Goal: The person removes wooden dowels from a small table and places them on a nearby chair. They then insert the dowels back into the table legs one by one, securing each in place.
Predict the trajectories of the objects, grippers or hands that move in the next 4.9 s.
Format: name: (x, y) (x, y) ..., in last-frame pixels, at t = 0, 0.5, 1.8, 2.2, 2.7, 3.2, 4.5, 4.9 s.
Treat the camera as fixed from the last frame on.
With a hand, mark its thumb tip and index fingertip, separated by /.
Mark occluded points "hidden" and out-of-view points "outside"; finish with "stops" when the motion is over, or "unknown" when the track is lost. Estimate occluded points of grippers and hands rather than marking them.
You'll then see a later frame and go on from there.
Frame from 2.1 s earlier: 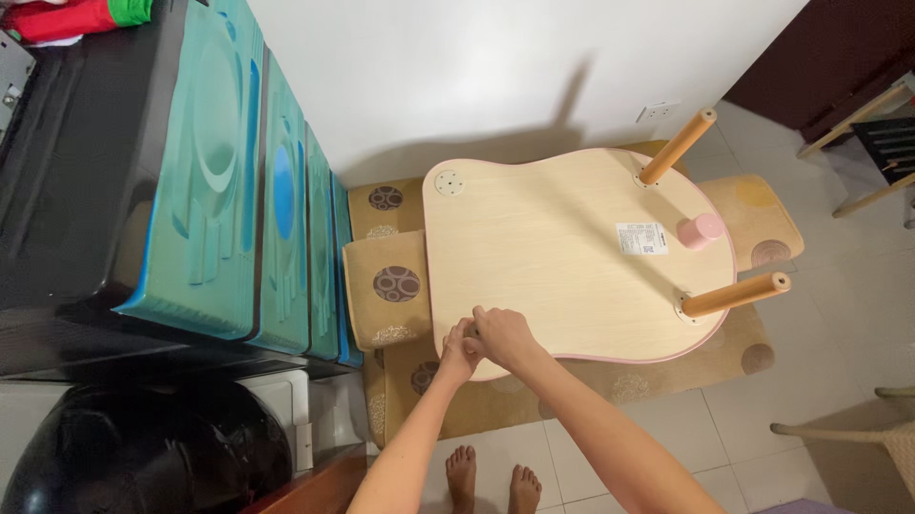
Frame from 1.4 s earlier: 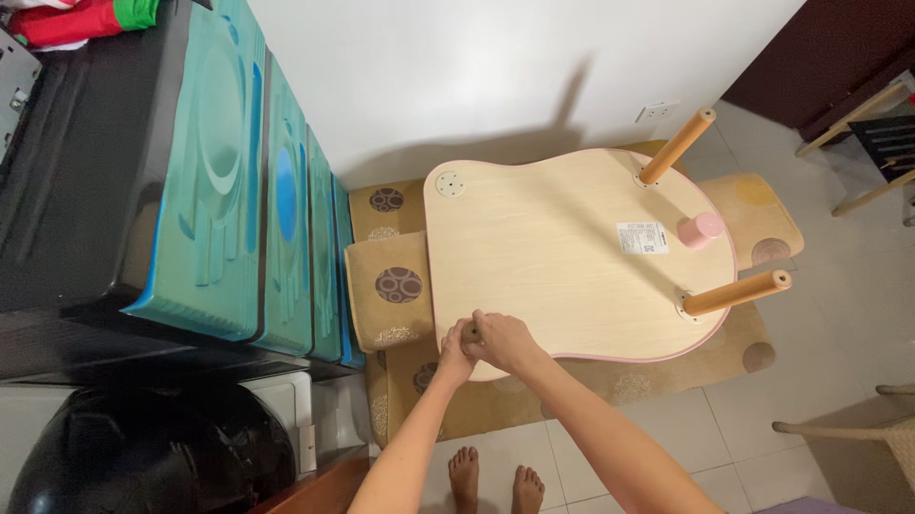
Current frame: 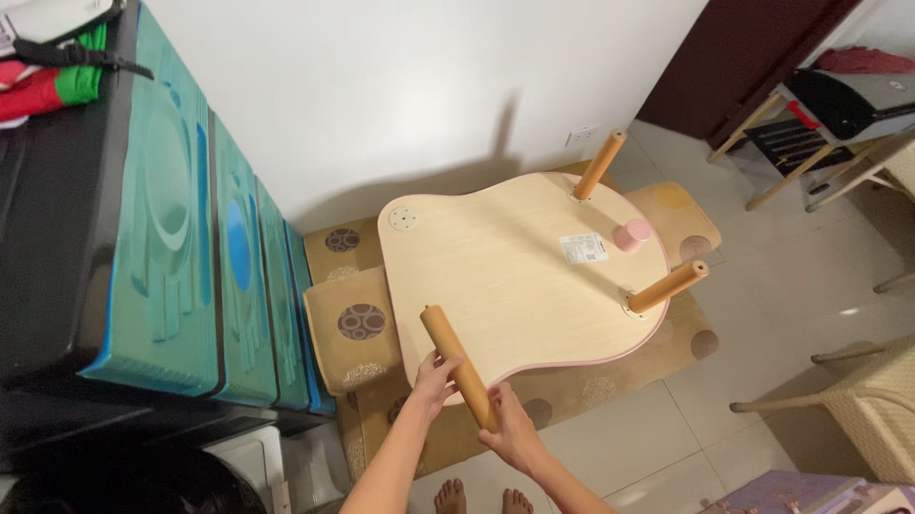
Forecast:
wooden table leg: (459, 368) (503, 359) outside outside outside outside outside outside
left hand: (459, 357)/(453, 349) (492, 352)/(490, 330) outside outside outside outside outside (801, 407)/(787, 367)
right hand: (480, 431)/(490, 395) (511, 360)/(496, 353) outside outside outside outside outside/(908, 392) (776, 375)/(759, 364)

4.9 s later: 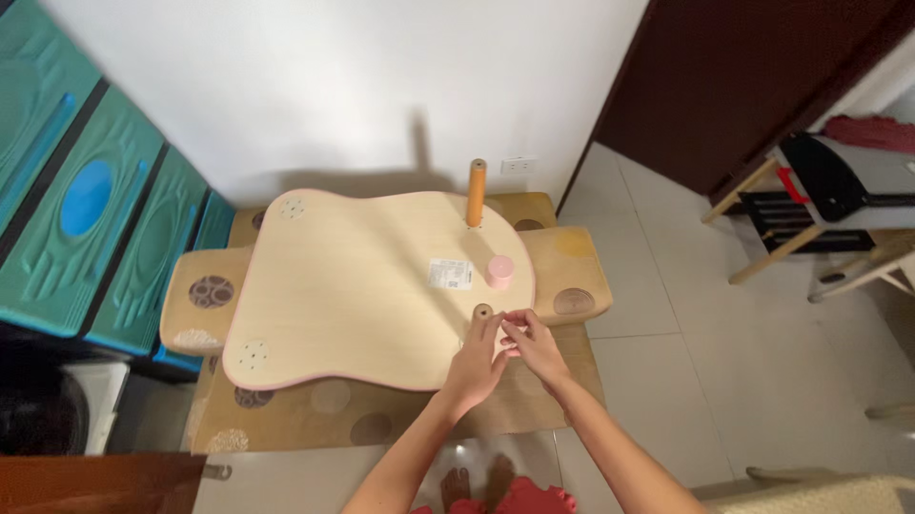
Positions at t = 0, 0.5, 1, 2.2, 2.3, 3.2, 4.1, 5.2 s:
wooden table leg: (483, 320) (481, 327) (477, 326) (470, 337) (471, 335) (478, 321) stops
left hand: (505, 354)/(500, 314) (474, 350)/(469, 319) (491, 338)/(487, 325) (478, 331)/(479, 333) (482, 333)/(478, 330) (490, 329)/(484, 313) (487, 331)/(477, 309) (488, 328)/(478, 308)
right hand: (506, 326)/(507, 318) (474, 329)/(494, 317) (466, 327)/(480, 314) (461, 338)/(470, 325) (462, 339)/(470, 325) (485, 329)/(482, 309) (472, 320)/(484, 299) (469, 318)/(488, 308)

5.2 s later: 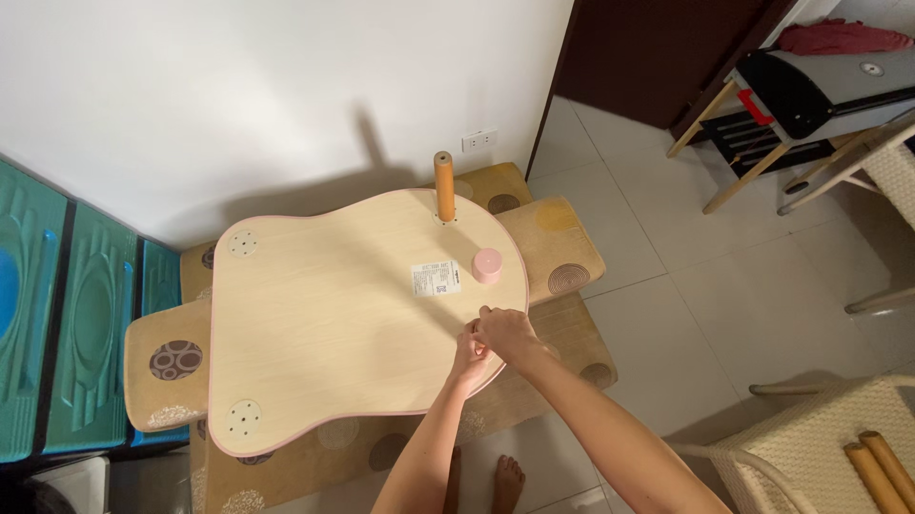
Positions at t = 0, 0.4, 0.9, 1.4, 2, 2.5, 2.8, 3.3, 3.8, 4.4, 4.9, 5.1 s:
right hand: (474, 339)/(493, 325) (487, 338)/(474, 328) (476, 339)/(483, 324) (483, 339)/(485, 320) (476, 342)/(482, 322) (487, 348)/(473, 335) (474, 341)/(496, 325) (473, 342)/(489, 324) (478, 346)/(477, 321) (489, 345)/(475, 331) (473, 340)/(494, 328) (482, 343)/(475, 330)

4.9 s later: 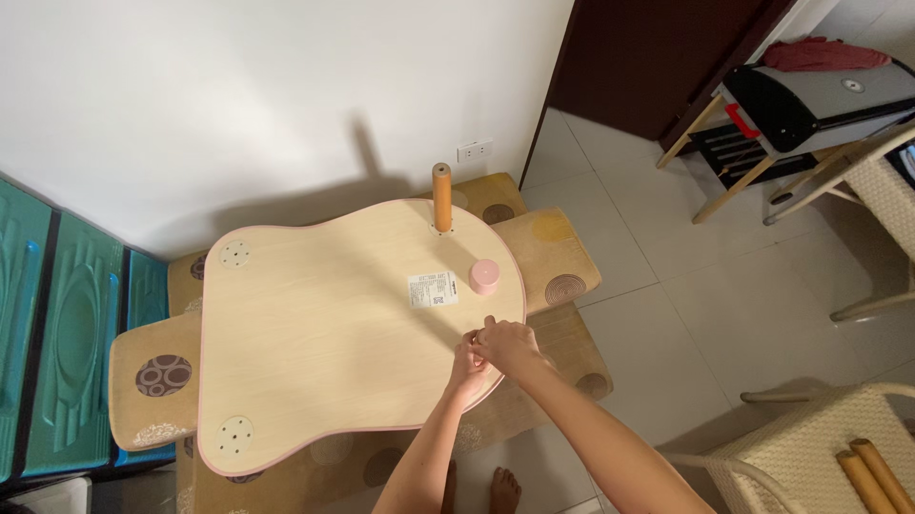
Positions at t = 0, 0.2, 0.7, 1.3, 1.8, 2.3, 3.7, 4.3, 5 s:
right hand: (471, 350)/(491, 337) (480, 353)/(473, 339) (472, 350)/(487, 337) (472, 354)/(488, 335) (468, 357)/(494, 340) (476, 358)/(484, 334) (473, 355)/(487, 340) (478, 352)/(474, 339) (481, 360)/(470, 345)

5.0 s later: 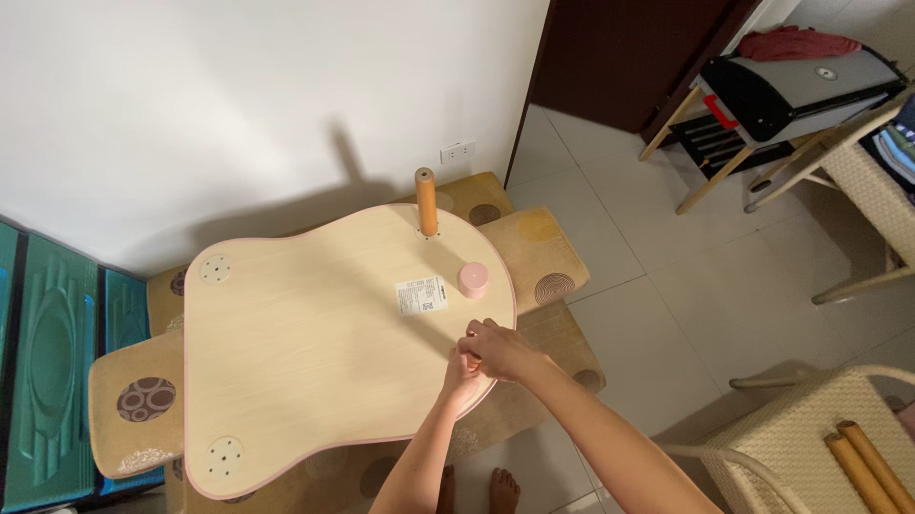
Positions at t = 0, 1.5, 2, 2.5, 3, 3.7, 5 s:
wooden table leg: (472, 357) (465, 348) (468, 347) (465, 350) (467, 346) (465, 333) (463, 344)
left hand: (490, 362)/(476, 336) (483, 361)/(469, 335) (482, 362)/(466, 332) (478, 360)/(466, 339) (485, 361)/(469, 332) (477, 348)/(464, 320) (481, 356)/(466, 330)
right hand: (477, 363)/(465, 348) (463, 357)/(472, 338) (462, 357)/(469, 338) (474, 357)/(461, 346) (458, 354)/(473, 333) (459, 344)/(472, 325) (465, 351)/(463, 339)

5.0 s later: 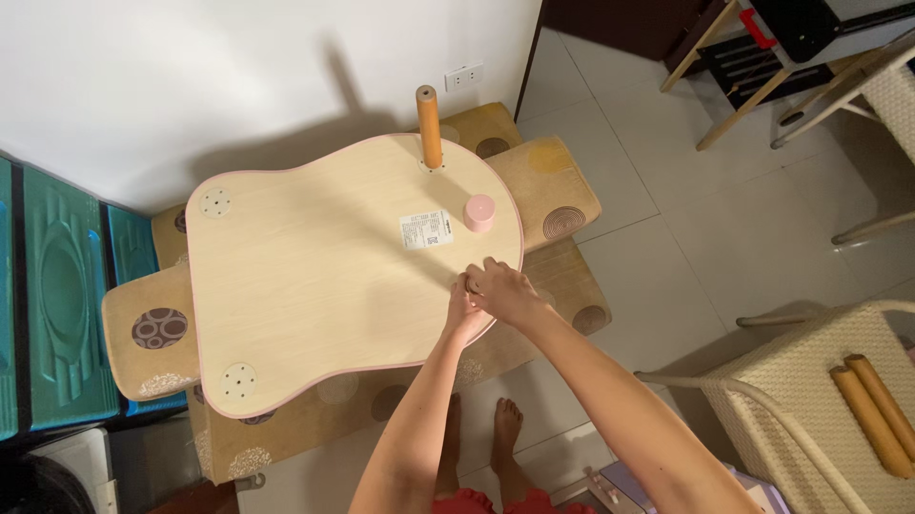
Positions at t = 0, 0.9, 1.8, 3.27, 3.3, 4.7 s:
wooden table leg: (473, 287) (477, 294) (479, 295) (477, 301) (477, 301) (479, 308)
left hand: (491, 299)/(476, 274) (502, 309)/(483, 279) (497, 309)/(482, 282) (504, 317)/(479, 288) (507, 320)/(478, 289) (496, 310)/(484, 289)
right hand: (475, 294)/(473, 281) (468, 303)/(485, 283) (471, 305)/(490, 288) (478, 313)/(472, 292) (477, 312)/(473, 291) (485, 312)/(472, 306)

